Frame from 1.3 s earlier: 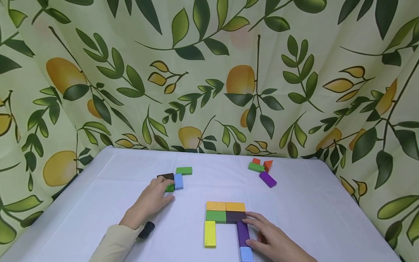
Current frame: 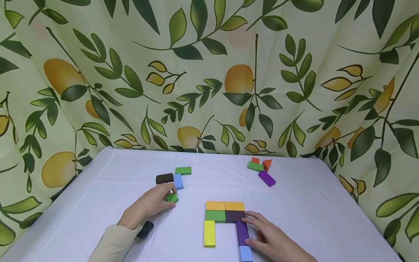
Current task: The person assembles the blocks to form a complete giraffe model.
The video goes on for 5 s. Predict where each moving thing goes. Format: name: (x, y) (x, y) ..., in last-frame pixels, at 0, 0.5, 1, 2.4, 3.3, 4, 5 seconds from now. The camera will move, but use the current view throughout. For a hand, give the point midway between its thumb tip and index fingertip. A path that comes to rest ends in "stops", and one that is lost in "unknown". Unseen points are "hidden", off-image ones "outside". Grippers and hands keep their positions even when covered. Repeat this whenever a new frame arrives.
small green square block: (172, 198) (178, 210) (190, 219) (208, 252) stops
left hand: (177, 203) (180, 215) (192, 227) (210, 260) (213, 261) stops

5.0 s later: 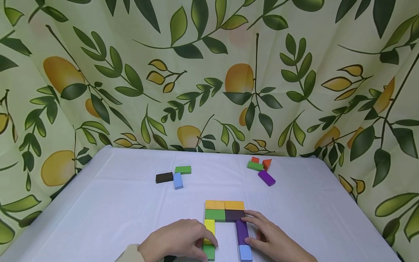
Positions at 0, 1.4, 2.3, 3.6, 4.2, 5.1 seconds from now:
bright purple rectangular block: (266, 178) (266, 178) (266, 178) (266, 178) (264, 184) (260, 190)
right hand: (243, 234) (243, 233) (244, 189) (270, 185) (266, 190) (260, 197)

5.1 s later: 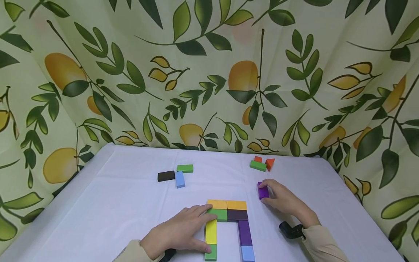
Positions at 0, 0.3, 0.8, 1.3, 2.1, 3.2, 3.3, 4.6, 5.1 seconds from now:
bright purple rectangular block: (263, 191) (262, 197) (257, 202) (255, 205) stops
right hand: (263, 198) (260, 200) (256, 207) (254, 210) (253, 210) (252, 209) (253, 209) (257, 180) (257, 171)

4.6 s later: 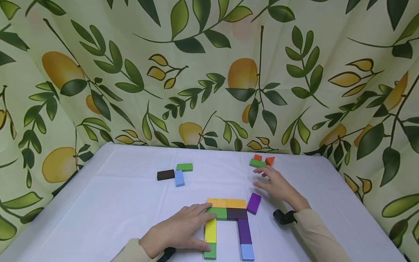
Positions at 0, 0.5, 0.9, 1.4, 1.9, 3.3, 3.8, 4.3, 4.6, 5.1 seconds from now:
green rectangular block: (258, 164) (258, 164) (257, 164) (258, 167) (258, 169) (258, 177) (261, 182) (262, 185) (261, 187) (260, 188)
right hand: (257, 179) (257, 170) (258, 168) (260, 169) (262, 170) (259, 177) (260, 181) (261, 183) (262, 185) (260, 188)

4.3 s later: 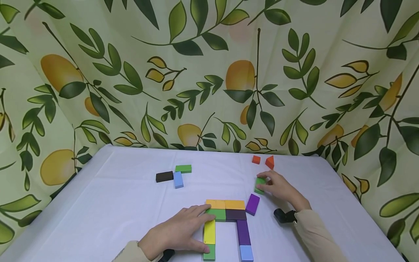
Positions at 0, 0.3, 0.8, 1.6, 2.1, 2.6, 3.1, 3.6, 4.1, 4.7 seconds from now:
right hand: (260, 184) (260, 186) (259, 189) (259, 190) (256, 193) (256, 194) (256, 192) (253, 188) (235, 178) (212, 174)

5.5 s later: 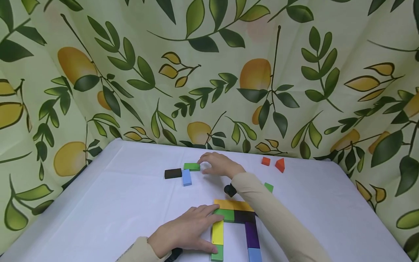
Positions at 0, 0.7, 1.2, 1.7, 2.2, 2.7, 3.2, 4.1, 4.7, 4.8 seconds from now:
green rectangular block: (192, 167) (192, 167) (204, 173) (203, 171) (218, 163) (226, 163) (242, 159) (268, 168) (273, 173) (273, 174)
right hand: (201, 171) (198, 175) (210, 177) (202, 174) (216, 165) (225, 165) (242, 159) (268, 165) (273, 169) (273, 169)

